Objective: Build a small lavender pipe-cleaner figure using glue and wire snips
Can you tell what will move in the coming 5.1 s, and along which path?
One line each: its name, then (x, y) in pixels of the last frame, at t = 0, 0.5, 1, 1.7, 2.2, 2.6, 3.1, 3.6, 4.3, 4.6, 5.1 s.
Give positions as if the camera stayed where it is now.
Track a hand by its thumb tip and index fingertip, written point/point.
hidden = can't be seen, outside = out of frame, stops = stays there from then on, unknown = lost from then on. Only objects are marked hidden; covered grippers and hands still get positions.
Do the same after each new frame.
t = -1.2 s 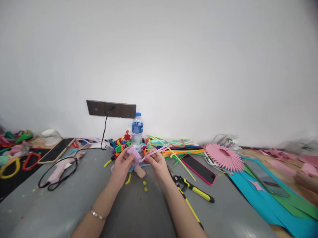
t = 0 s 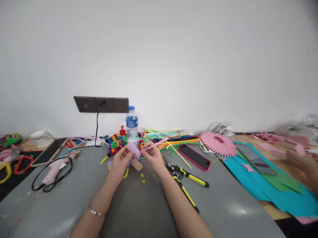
coiled lavender pipe-cleaner figure: (134, 150) (134, 149) (134, 149) (132, 149) (131, 148) (126, 146) (125, 147) (125, 148) (131, 152) (132, 154) (131, 156)
lavender pipe cleaner strand: (154, 145) (154, 146) (154, 146) (152, 146) (150, 160) (141, 163) (129, 164) (131, 167) (143, 150) (148, 148) (147, 149)
left hand: (134, 150)/(133, 144) (134, 151)/(130, 143) (137, 155)/(130, 143) (135, 153)/(131, 144) (133, 150)/(130, 145) (130, 149)/(124, 144) (131, 150)/(120, 143) (131, 150)/(122, 145) (136, 154)/(129, 150) (139, 157)/(134, 148) (136, 155)/(131, 152)
right hand: (141, 150)/(145, 149) (141, 150)/(144, 150) (141, 151)/(145, 151) (144, 148)/(145, 149) (139, 153)/(141, 157) (134, 157)/(132, 157) (134, 158)/(133, 160) (133, 162)/(127, 164) (141, 151)/(141, 152) (142, 151)/(144, 150) (141, 153)/(142, 152)

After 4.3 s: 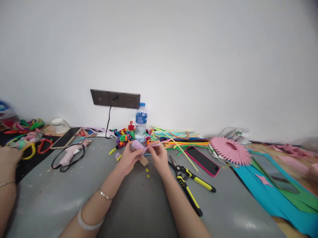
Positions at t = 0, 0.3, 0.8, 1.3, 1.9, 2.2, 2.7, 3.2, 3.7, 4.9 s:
left hand: (144, 149)/(137, 144) (146, 151)/(141, 143) (143, 150)/(139, 146) (143, 148)/(136, 145) (146, 152)/(140, 147) (143, 149)/(138, 144) (139, 146)/(134, 143) (141, 148)/(135, 144) (143, 148)/(135, 145) (139, 145)/(135, 140)
right hand: (149, 146)/(149, 148) (149, 146)/(151, 146) (148, 148)/(150, 148) (145, 150)/(146, 151) (150, 145)/(152, 148) (147, 147)/(149, 149) (144, 150)/(142, 150) (142, 151)/(141, 146) (142, 150)/(143, 147) (145, 148)/(145, 150)

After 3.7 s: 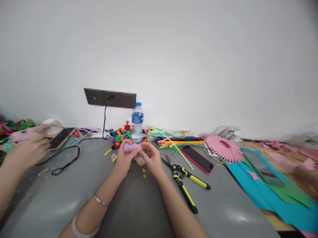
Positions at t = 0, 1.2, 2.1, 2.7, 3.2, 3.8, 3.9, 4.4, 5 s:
lavender pipe cleaner strand: hidden (143, 144) (146, 152) (145, 152) (145, 152) (148, 151) stops
left hand: (139, 148)/(131, 145) (135, 145)/(131, 140) (138, 152)/(133, 141) (138, 146)/(137, 140) (138, 146)/(132, 134) (140, 149)/(135, 137) (140, 149)/(135, 138) (137, 146)/(135, 140) (139, 154)/(138, 149)
right hand: (138, 150)/(139, 147) (141, 148)/(142, 150) (143, 147)/(140, 148) (143, 147)/(142, 149) (142, 147)/(144, 150) (143, 146)/(146, 150) (143, 146)/(145, 149) (142, 146)/(143, 150) (140, 149)/(142, 151)

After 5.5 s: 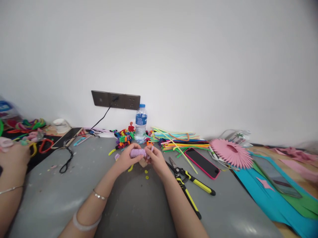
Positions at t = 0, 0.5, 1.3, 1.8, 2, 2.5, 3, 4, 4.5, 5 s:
coiled lavender pipe-cleaner figure: (138, 153) (139, 156) (132, 147) (135, 151) (140, 158) (135, 150) (134, 150) (134, 150) (132, 149) (141, 158)
left hand: (143, 156)/(141, 152) (143, 159)/(142, 153) (138, 146)/(137, 142) (142, 153)/(142, 148) (146, 161)/(147, 156) (141, 151)/(140, 146) (139, 152)/(138, 146) (139, 150)/(138, 145) (138, 148)/(137, 144) (148, 160)/(146, 157)
right hand: (145, 149)/(145, 152) (146, 149)/(146, 153) (143, 151)/(144, 154) (149, 149)/(148, 151) (151, 150)/(150, 153) (155, 147)/(152, 143) (143, 151)/(143, 149) (144, 152)/(142, 152) (144, 154)/(143, 157) (151, 150)/(151, 152)

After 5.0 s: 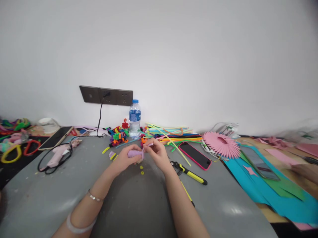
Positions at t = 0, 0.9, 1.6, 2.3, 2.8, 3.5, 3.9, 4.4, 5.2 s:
coiled lavender pipe-cleaner figure: (135, 154) (130, 147) (126, 144) (130, 148) (132, 155) (121, 148) (121, 146) (128, 155) (133, 161)
black and yellow wire snips: (177, 167) (177, 167) (177, 167) (177, 167) (177, 167) (177, 167) (178, 173) (156, 183) (155, 183)
lavender pipe cleaner strand: (148, 145) (143, 146) (139, 145) (142, 146) (146, 151) (132, 143) (132, 140) (139, 150) (147, 156)
left hand: (142, 156)/(141, 153) (137, 146)/(135, 142) (132, 143)/(131, 138) (131, 148)/(134, 142) (135, 158)/(136, 152) (119, 152)/(120, 144) (121, 147)/(120, 144) (127, 158)/(127, 150) (132, 163)/(132, 155)
right hand: (145, 146)/(145, 148) (141, 148)/(139, 149) (138, 148)/(139, 144) (140, 147)/(139, 149) (146, 151)/(145, 153) (177, 180)/(184, 163) (185, 187)/(184, 171) (160, 208)/(155, 184) (157, 204)/(154, 186)

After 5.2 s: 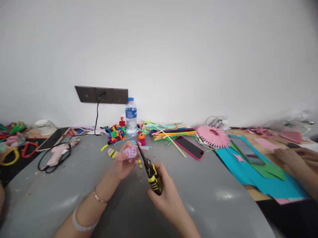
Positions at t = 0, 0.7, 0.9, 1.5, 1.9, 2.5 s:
coiled lavender pipe-cleaner figure: (130, 153) (132, 151) (134, 149) (136, 148) (136, 147) (127, 138)
black and yellow wire snips: (152, 171) (155, 170) (164, 164) (174, 159) stops
lavender pipe cleaner strand: (143, 148) (141, 147) (145, 147) (147, 148) (146, 146) (160, 154)
left hand: (129, 154)/(129, 149) (133, 152)/(132, 147) (137, 149)/(136, 144) (143, 148)/(142, 145) (143, 148)/(140, 143) (127, 136)/(126, 133)
right hand: (154, 190)/(150, 175) (154, 185)/(153, 176) (163, 175)/(163, 166) (157, 155)/(158, 145) (144, 144)/(141, 143) (162, 150)/(154, 143)

